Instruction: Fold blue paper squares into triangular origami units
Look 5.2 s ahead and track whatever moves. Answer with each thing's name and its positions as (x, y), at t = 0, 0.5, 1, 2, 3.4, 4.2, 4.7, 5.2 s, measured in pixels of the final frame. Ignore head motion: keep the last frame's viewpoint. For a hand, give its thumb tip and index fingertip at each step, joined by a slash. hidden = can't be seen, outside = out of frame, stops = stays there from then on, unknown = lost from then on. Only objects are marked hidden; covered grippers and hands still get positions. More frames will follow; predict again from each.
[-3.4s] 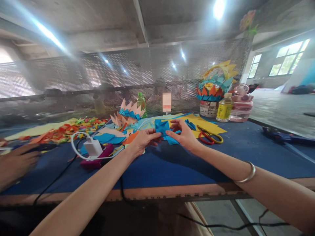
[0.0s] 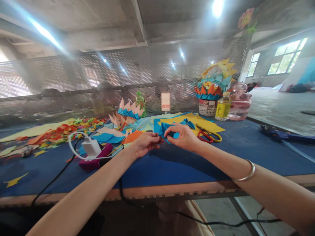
right hand: (169, 136)/(165, 138) (168, 136)/(163, 138) (167, 136)/(163, 136) (160, 136)/(168, 139) (165, 132)/(167, 134) (165, 135)/(170, 135) (166, 134)/(168, 131) (164, 129)/(167, 129)

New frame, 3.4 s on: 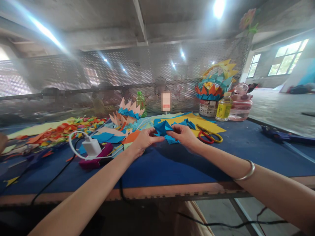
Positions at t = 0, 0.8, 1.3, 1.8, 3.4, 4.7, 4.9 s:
left hand: (163, 132)/(163, 132) (158, 127)/(159, 127) stops

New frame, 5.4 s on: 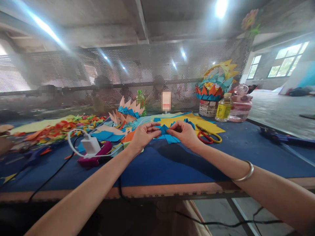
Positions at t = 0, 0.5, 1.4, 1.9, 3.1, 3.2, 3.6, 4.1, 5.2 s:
blue paper origami triangle: (163, 130) (163, 132) (164, 132) (165, 134) (164, 132) (165, 132) (165, 132) (164, 136) (169, 150)
left hand: (161, 128)/(161, 126) (163, 134)/(163, 136) (164, 135)/(163, 137) (164, 136)/(163, 137) (159, 134)/(158, 134) (160, 133)/(159, 133) (163, 133)/(163, 132) (163, 136)/(162, 136) (164, 150)/(165, 161)
right hand: (164, 131)/(172, 131) (163, 132)/(171, 132) (165, 137)/(166, 128) (166, 139)/(167, 131) (170, 135)/(168, 128) (171, 135)/(168, 128) (170, 136)/(167, 130) (166, 138)/(165, 134) (174, 152)/(166, 148)

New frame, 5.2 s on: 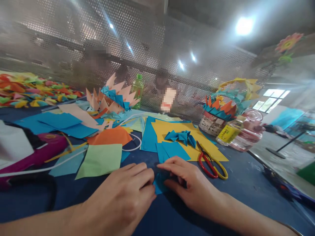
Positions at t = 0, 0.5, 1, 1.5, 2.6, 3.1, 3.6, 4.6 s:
blue paper origami triangle: (159, 182) (159, 184) (159, 184) (160, 184) (161, 178) (162, 193) (159, 202) (164, 187)
left hand: (154, 187)/(150, 202) (159, 187)/(151, 197) (159, 187)/(153, 198) (158, 186)/(154, 197) (157, 196)/(157, 204) unknown
right hand: (166, 182)/(156, 174) (167, 182)/(161, 179) (169, 182)/(162, 176) (171, 179)/(165, 184) (174, 181)/(165, 187) (171, 186)/(165, 191) (169, 192)/(164, 196) (175, 195)/(166, 205)

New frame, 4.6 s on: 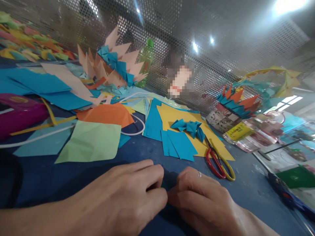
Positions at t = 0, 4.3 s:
blue paper origami triangle: (168, 185) (158, 200)
right hand: (180, 195)/(169, 206) (169, 197)/(169, 190)

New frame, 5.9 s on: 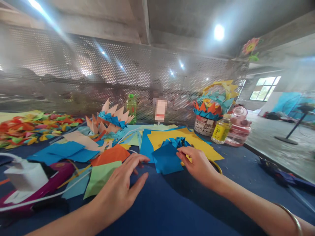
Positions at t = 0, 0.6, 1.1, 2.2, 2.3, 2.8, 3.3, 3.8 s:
blue paper square: (167, 159) (153, 178) (153, 185) (157, 187) (158, 187) (157, 187) (158, 189) (159, 192)
left hand: (145, 172)/(147, 163) (153, 178)/(149, 179) (158, 192)/(152, 192) (156, 192)/(156, 197) (156, 193)/(156, 198) (157, 192)/(156, 198) (157, 193)/(157, 198) (156, 194)/(157, 200)
right hand: (177, 153)/(177, 161) (172, 165)/(166, 164) (164, 192)/(166, 190) (162, 180)/(168, 192) (163, 181)/(171, 195) (164, 180)/(174, 194) (165, 179)/(177, 196) (156, 202)/(155, 204)

